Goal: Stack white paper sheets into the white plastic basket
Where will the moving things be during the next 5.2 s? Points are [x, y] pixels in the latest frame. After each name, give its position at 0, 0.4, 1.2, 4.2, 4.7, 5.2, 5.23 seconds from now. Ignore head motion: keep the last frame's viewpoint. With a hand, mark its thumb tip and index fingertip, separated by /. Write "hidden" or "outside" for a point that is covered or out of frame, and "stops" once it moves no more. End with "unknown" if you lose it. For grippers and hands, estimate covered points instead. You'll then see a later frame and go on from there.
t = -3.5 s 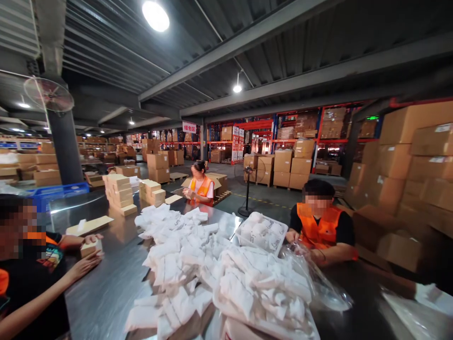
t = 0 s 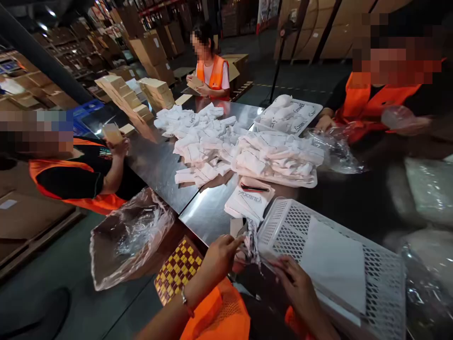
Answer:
thin-framed eyeglasses: [260, 257] [261, 267] [320, 254] hidden hidden hidden hidden
pale lens cleaning cloth: [249, 246] [251, 241] [272, 245] hidden [256, 235] stops
gray glasses case with dark lining: [237, 230] [237, 230] [237, 230] [241, 237] [241, 233] [254, 242] [255, 242]
left hand: [234, 252]/[245, 239] [247, 262]/[259, 264] [275, 242]/[278, 237] [240, 237]/[236, 226] [245, 247]/[235, 227] [251, 263]/[243, 231] [251, 264]/[245, 232]
right hand: [274, 265]/[267, 263] [282, 292]/[271, 285] [320, 282]/[312, 261] unknown

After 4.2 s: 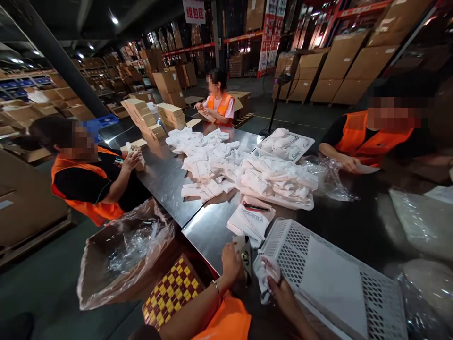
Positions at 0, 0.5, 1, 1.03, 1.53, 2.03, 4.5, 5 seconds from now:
pale lens cleaning cloth: hidden [259, 252] [259, 252] [260, 252] [258, 265] hidden hidden hidden
gray glasses case with dark lining: [243, 255] [244, 250] [257, 257] [258, 258] [255, 274] [274, 295] hidden hidden
left hand: [242, 255]/[238, 243] [247, 265]/[237, 245] [254, 279]/[246, 247] [255, 281]/[248, 249] [249, 271]/[255, 252] [261, 317]/[277, 276] unknown

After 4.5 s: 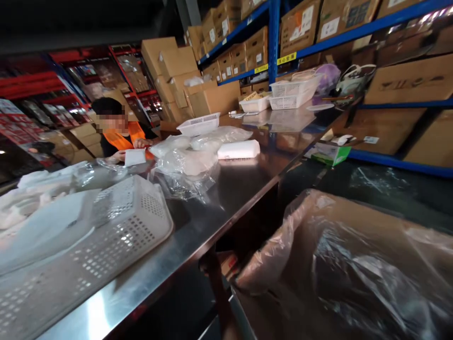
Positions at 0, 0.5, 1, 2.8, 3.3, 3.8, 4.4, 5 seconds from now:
white sheet-like pouch with printed logo: [50, 227] [50, 227] [60, 215] [52, 221] [60, 223] [63, 222] [30, 205] [86, 212]

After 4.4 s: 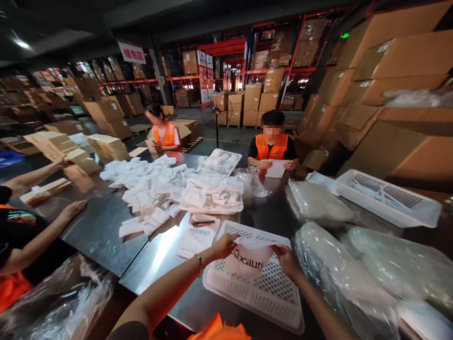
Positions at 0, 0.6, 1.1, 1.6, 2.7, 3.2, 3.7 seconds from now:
white sheet-like pouch with printed logo: [251, 257] [256, 265] [254, 252] [254, 250] [255, 242] [232, 257] [212, 228]
left hand: [237, 244]/[246, 245] [237, 267]/[246, 267] [238, 247]/[237, 259] [236, 240]/[238, 248] [252, 240]/[245, 227] [224, 253]/[229, 254] [209, 240]/[215, 233]
right hand: [271, 245]/[263, 250] [276, 270]/[262, 269] [273, 255]/[270, 261] [271, 250]/[271, 261] [258, 242]/[256, 234] unknown

